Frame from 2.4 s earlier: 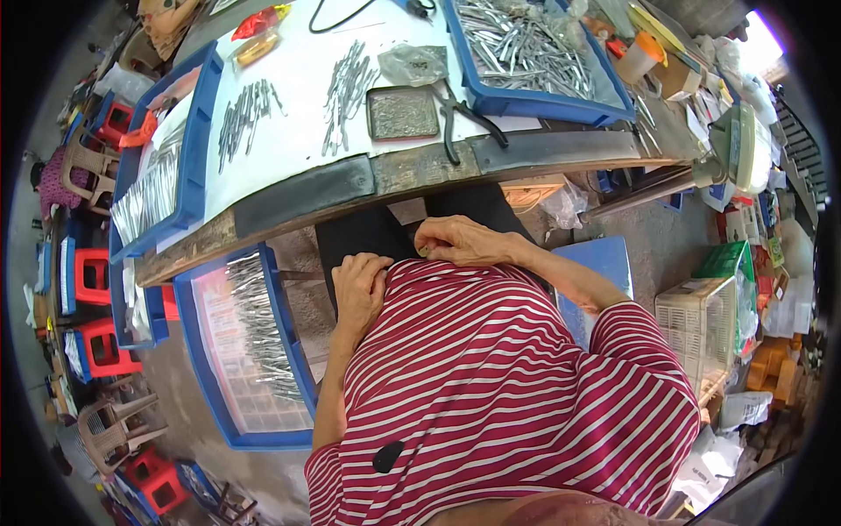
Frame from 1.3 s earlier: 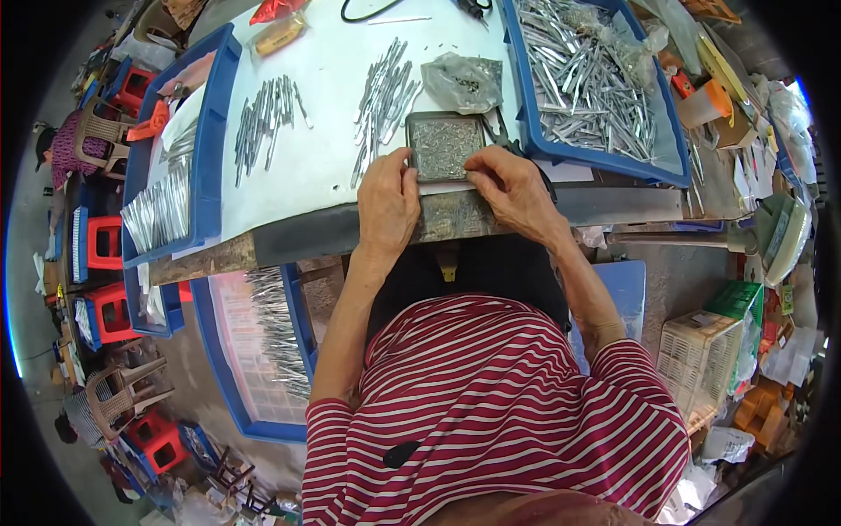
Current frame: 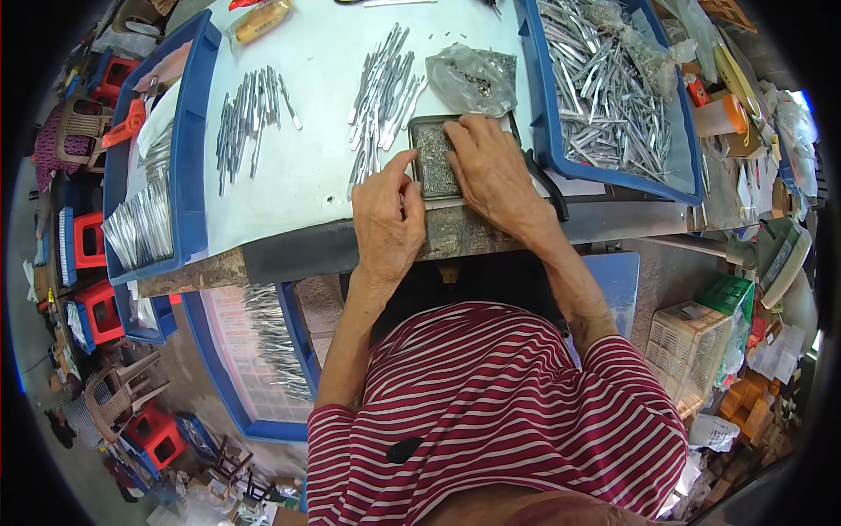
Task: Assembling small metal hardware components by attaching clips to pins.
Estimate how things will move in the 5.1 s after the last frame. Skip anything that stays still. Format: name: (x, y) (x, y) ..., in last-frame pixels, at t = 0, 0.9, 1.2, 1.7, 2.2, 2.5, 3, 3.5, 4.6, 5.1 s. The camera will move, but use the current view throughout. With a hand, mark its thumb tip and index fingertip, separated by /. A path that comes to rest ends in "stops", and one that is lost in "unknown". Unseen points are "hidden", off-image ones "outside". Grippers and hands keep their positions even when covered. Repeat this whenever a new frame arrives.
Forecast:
long flat silver metal pin: (289, 103) (289, 103) (289, 103) (289, 103) (289, 103) (277, 118) (259, 145) (253, 152) (268, 134) (268, 134)
left hand: (412, 190)/(414, 159) (400, 130)/(415, 118) (390, 125)/(403, 110) (353, 87)/(351, 81) (336, 94)/(335, 83) (304, 103)/(300, 98) (296, 120)/(300, 110) (292, 122)/(295, 110) (348, 91)/(349, 81) (329, 95)/(331, 83)
right hand: (455, 158)/(454, 138) (450, 179)/(450, 167) (449, 173)/(448, 164) (454, 168)/(452, 161) (454, 167)/(453, 161) (454, 165)/(455, 159) (463, 162)/(462, 156) (463, 159)/(463, 153) (461, 163)/(461, 159) (467, 167)/(466, 161)

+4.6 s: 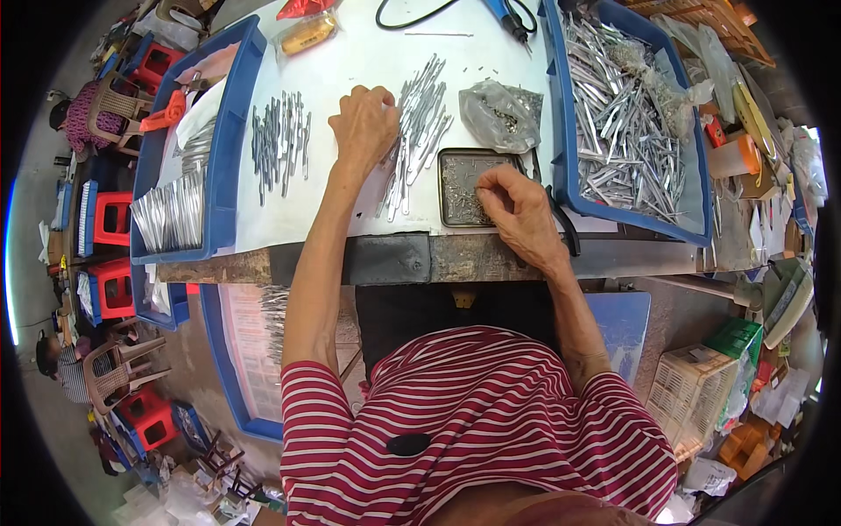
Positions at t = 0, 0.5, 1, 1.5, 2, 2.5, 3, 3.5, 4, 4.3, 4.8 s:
long flat silver metal pin: hidden (383, 106) (385, 117) (447, 176) (464, 182) (468, 184) (470, 186) (471, 189) (467, 191) stops
left hand: (385, 114)/(386, 104) (367, 115)/(369, 103) (384, 129)/(388, 112) (441, 175)/(449, 160) (452, 187)/(460, 173) (457, 189)/(462, 178) (464, 192)/(464, 186) (468, 195)/(466, 190) (466, 199)/(464, 195) (460, 193)/(458, 190) (459, 195)/(459, 190)
right hand: (485, 194)/(485, 189) (490, 197)/(489, 192) (493, 196)/(487, 188) (494, 184)/(493, 176) (485, 180)/(486, 172) (488, 181)/(488, 175) (488, 186)/(494, 178) (487, 187)/(497, 179) (480, 188)/(492, 180) stops

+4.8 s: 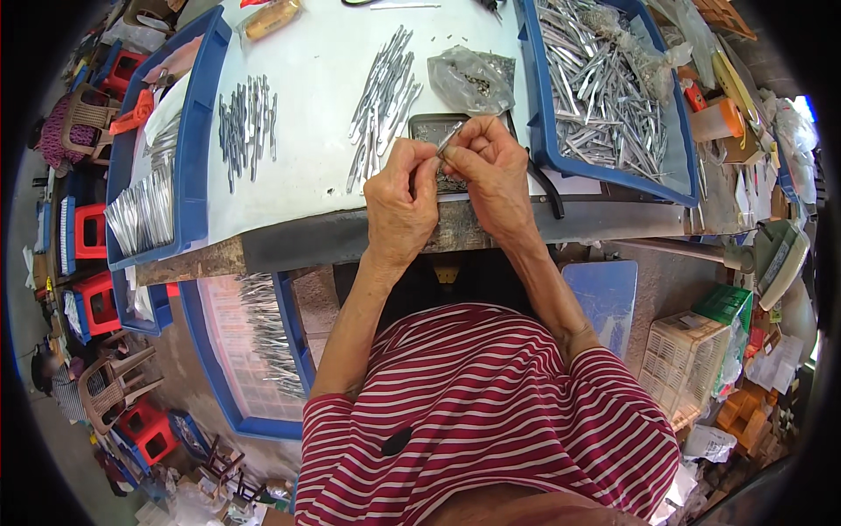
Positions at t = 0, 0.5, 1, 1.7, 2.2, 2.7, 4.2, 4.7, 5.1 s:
long flat silver metal pin: (438, 150) (433, 149) (443, 154) (431, 156) (422, 163) hidden (421, 155) stops
left hand: (431, 160)/(431, 155) (429, 158)/(430, 153) (438, 162)/(440, 159) (429, 166)/(430, 157) (418, 175)/(422, 166) (424, 176)/(426, 170) (419, 165)/(424, 156) stops
right hand: (449, 151)/(461, 138) (456, 150)/(459, 131) (450, 126)/(444, 132) (474, 132)/(460, 136) (486, 97)/(479, 79) (481, 93)/(466, 78) (480, 80)/(479, 76) (481, 84)/(479, 79) (479, 77)/(480, 74)

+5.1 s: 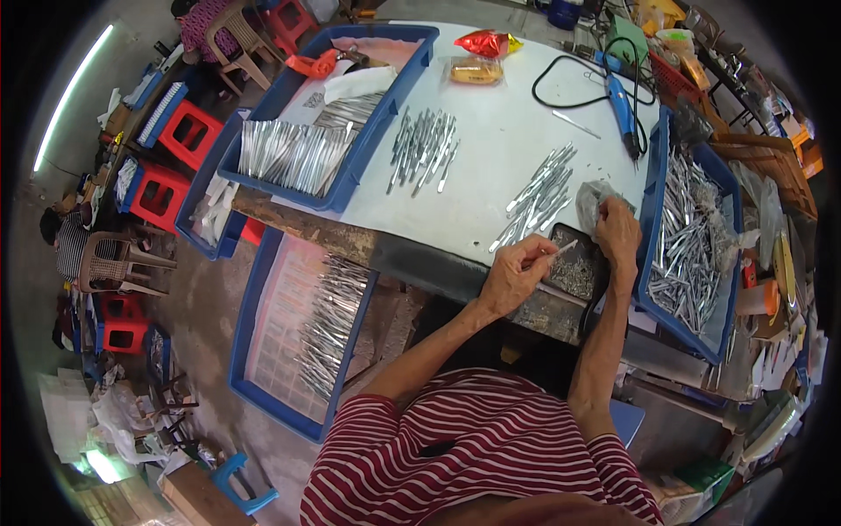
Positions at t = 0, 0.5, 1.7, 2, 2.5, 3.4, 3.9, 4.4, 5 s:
long flat silver metal pin: (552, 256) (555, 256) (568, 250) (569, 252) (576, 258) (577, 244) stops
left hand: (551, 262)/(556, 255) (550, 263)/(556, 256) (556, 252)/(559, 245) (557, 255)/(560, 248) (562, 260)/(568, 254) (567, 246)/(571, 242) (569, 247)/(573, 241) (567, 249)/(571, 246) (564, 256)/(569, 253)
right hand: (607, 212)/(608, 210) (611, 209)/(615, 210) (571, 257)/(580, 244) (569, 258)/(581, 245) (574, 264)/(593, 243) (578, 248)/(587, 233) (586, 243)/(587, 232) (574, 250)/(572, 251) (577, 252)/(571, 264)

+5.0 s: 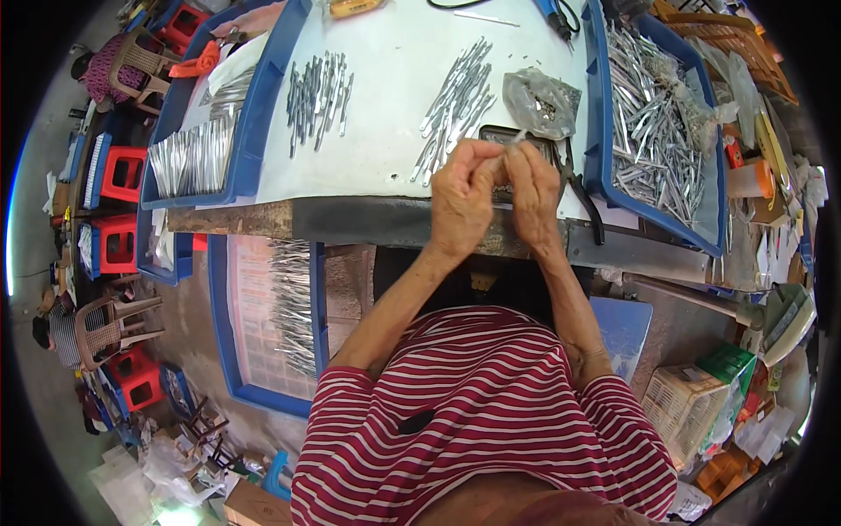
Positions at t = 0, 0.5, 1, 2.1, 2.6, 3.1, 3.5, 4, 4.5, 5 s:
long flat silver metal pin: (506, 149) (344, 129) (334, 144) stops
long flat silver metal pin: hidden hidden hidden (443, 134) (486, 160) (495, 154) (496, 157) (502, 160) (498, 154) (501, 165)
left hand: (494, 160)/(499, 155) (337, 136)/(338, 123) (386, 142)/(387, 128) (436, 139)/(438, 123) (484, 151)/(496, 140) (485, 157)/(494, 145) (487, 159)/(492, 150) (501, 166)/(500, 158) (493, 160)/(498, 155) (503, 169)/(502, 164)
right hand: (509, 151)/(509, 166) (517, 168)/(515, 160) (497, 180)/(502, 165) (517, 163)/(520, 161) (520, 154)/(524, 143) (519, 153)/(523, 139) (516, 155)/(523, 146) (518, 159)/(529, 155) (533, 160)/(536, 141) (526, 137)/(518, 140)

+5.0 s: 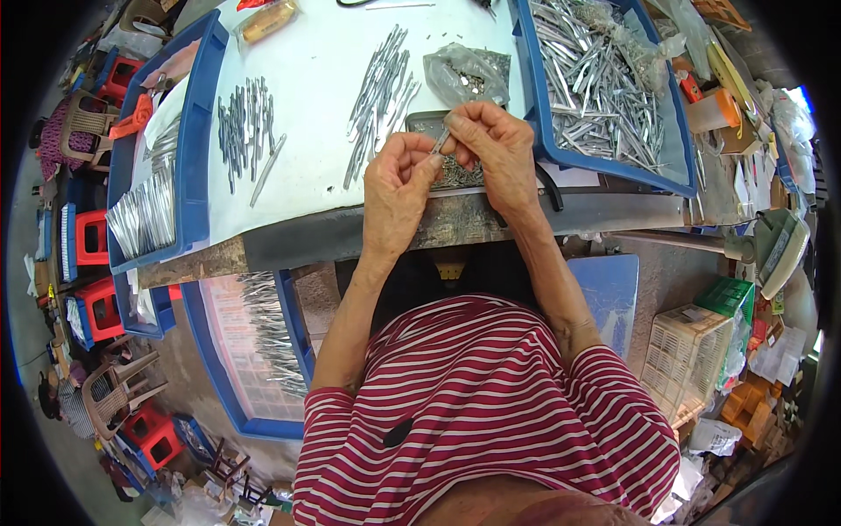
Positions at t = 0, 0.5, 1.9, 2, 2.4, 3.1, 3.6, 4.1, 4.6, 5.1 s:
long flat silver metal pin: (435, 153) (437, 150) (417, 146) (417, 144) (408, 141) (409, 144) (416, 142) (420, 147) (420, 141) (418, 137)
left hand: (437, 156)/(437, 151) (436, 157)/(437, 147) (419, 152)/(418, 139) (416, 152)/(416, 139) (406, 148)/(408, 135) (408, 144)/(408, 133) (410, 147)/(414, 136) (417, 151)/(421, 141) (411, 144)/(415, 134) (411, 146)/(414, 135)
right hand: (455, 118)/(449, 123) (454, 117)/(455, 129) (470, 77)/(471, 76) (471, 79)/(473, 76) (475, 78)/(479, 72) (426, 141)/(430, 123) (431, 144)/(439, 122) (434, 146)/(448, 109) (430, 139)/(434, 102) (429, 135)/(435, 100)

